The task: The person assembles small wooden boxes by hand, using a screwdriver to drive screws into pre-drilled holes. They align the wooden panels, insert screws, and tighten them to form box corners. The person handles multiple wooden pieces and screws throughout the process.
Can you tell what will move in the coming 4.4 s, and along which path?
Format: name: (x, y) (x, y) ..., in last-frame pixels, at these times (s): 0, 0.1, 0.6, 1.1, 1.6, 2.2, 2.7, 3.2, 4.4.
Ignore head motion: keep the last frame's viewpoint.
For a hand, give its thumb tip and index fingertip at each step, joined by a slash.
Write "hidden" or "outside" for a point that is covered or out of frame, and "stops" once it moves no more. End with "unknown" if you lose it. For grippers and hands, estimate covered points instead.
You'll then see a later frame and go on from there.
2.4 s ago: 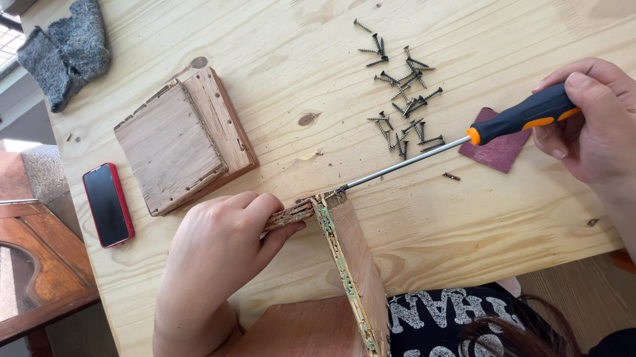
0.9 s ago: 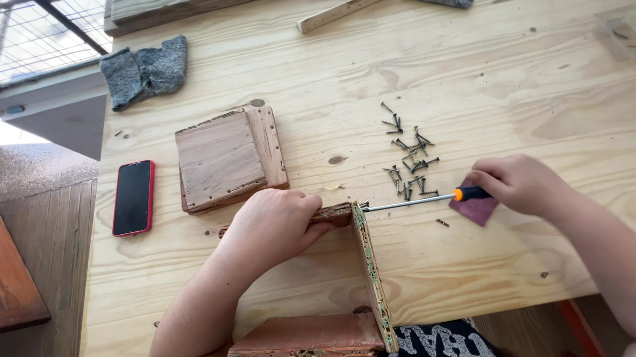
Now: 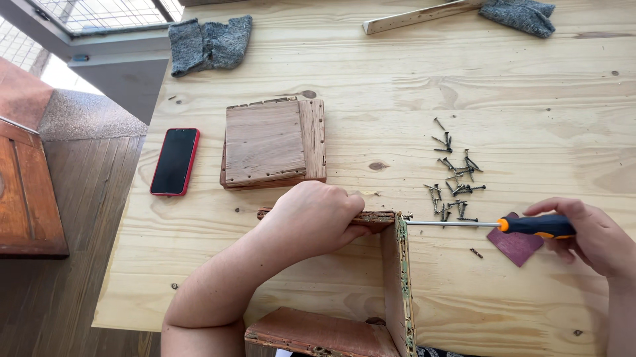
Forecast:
screwdriver with dark blue and orange handle: (503, 225) (508, 224) (504, 220) (509, 220) (466, 224) (511, 225) (505, 224) (501, 224) (505, 226)
black screw: (406, 222) (406, 222) (396, 223) stops
right hand: (564, 208)/(534, 203) (565, 204)/(540, 212) (574, 218)/(555, 197) (580, 202)/(555, 203) (536, 228)/(517, 212) (588, 207)/(561, 213) (571, 203)/(547, 214) (568, 205)/(544, 215) (580, 212)/(550, 217)

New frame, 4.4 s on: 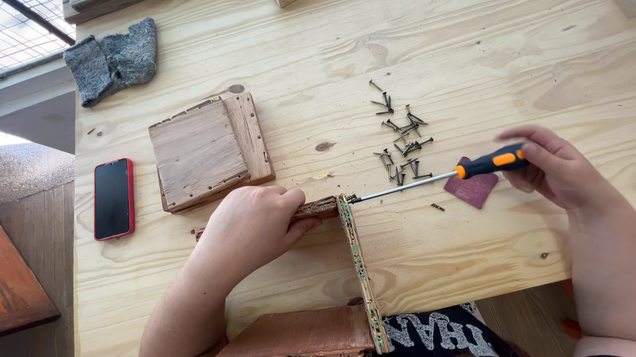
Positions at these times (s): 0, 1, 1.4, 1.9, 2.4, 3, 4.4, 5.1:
screwdriver with dark blue and orange handle: (460, 172) (460, 165) (464, 171) (466, 169) (468, 168) (456, 178) (457, 201) (457, 201)
right hand: (522, 141)/(498, 152) (522, 159)/(505, 131) (535, 133)/(503, 147) (558, 129)/(504, 142) (562, 127)/(508, 142) (525, 142)/(498, 151) (532, 202)/(521, 173) (558, 176)/(517, 183)

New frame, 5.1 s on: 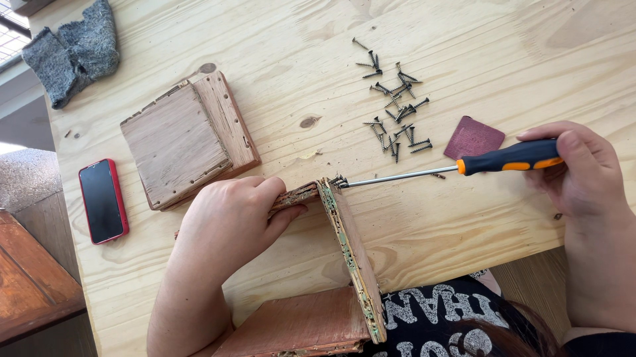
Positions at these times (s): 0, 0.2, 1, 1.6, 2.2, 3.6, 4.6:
screwdriver with dark blue and orange handle: (461, 167) (462, 165) (466, 163) (468, 163) (470, 166) (472, 156) (472, 160)
right hand: (577, 129)/(529, 140) (543, 158)/(523, 133) (544, 169)/(537, 135) (573, 160)/(533, 127) (587, 142)/(530, 139) (569, 147)/(543, 110) (588, 123)/(530, 127)

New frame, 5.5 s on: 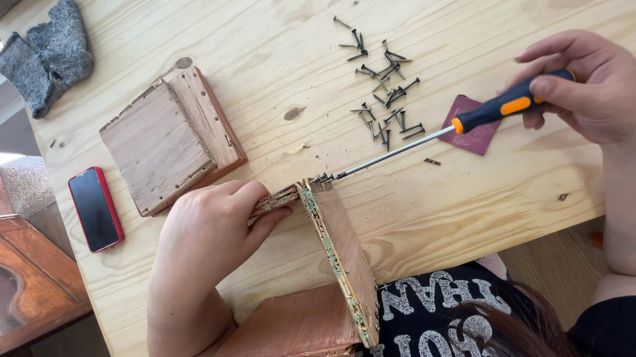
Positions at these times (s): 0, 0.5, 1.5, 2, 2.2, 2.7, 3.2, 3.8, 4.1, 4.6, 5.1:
screwdriver with dark blue and orange handle: (457, 125) (460, 136) (446, 145) (445, 144) (444, 145) (442, 143) (441, 140) (433, 136) (442, 130) (439, 134) (438, 135)
right hand: (536, 74)/(520, 62) (531, 81)/(519, 99) (495, 98)/(494, 108) (493, 99)/(493, 111) (493, 101)/(492, 112) (491, 94)/(491, 104) (506, 94)/(488, 105) (503, 87)/(480, 102) (520, 79)/(496, 88) (515, 75)/(490, 94) (513, 98)/(491, 84)

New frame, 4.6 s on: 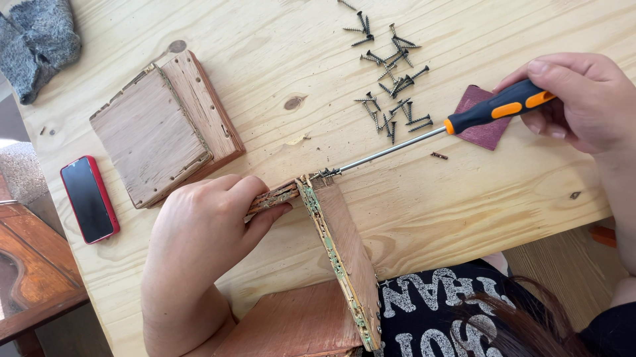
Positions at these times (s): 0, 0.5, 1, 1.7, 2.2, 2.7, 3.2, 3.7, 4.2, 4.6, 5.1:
right hand: (535, 64)/(505, 84) (531, 88)/(507, 73) (533, 79)/(493, 102) (543, 78)/(498, 103) (550, 82)/(493, 108) (535, 122)/(507, 86) (535, 121)/(518, 82) (544, 109)/(531, 72) (548, 94)/(518, 71) (542, 80)/(515, 83) (539, 108)/(516, 70)

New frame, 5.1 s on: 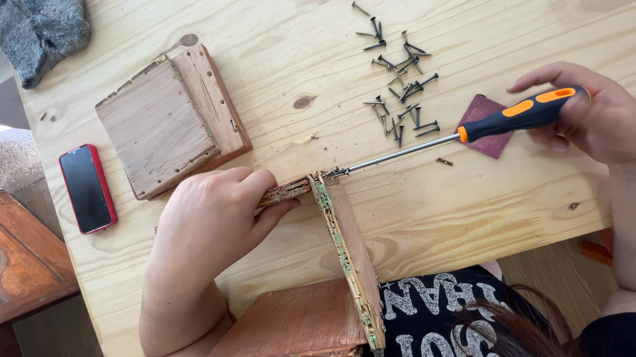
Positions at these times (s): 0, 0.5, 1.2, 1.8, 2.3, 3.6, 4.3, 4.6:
screwdriver with dark blue and orange handle: (463, 134) (461, 130) (461, 127) (464, 124) (466, 130) (461, 184) (457, 167) (457, 167)
three-sided partial plywood box: (350, 259) (349, 259) (349, 259) (351, 259) (350, 258) (348, 245) (350, 249) (350, 252)
black screw: (340, 173) (339, 172) (340, 172) (342, 172) (341, 172) (339, 188) (355, 154) (362, 141)
left hand: (289, 202)/(253, 204) (288, 202)/(251, 204) (291, 202)/(252, 203) (291, 203)/(252, 204) (290, 201)/(252, 202) (290, 202)/(255, 196) (287, 210)/(261, 192) (287, 210)/(261, 194)
right hand: (541, 119)/(521, 82) (553, 96)/(525, 85) (527, 119)/(535, 67) (555, 113)/(536, 68) (570, 110)/(532, 74) (494, 178)/(489, 150) (357, 172)/(360, 167) (374, 145)/(375, 136)

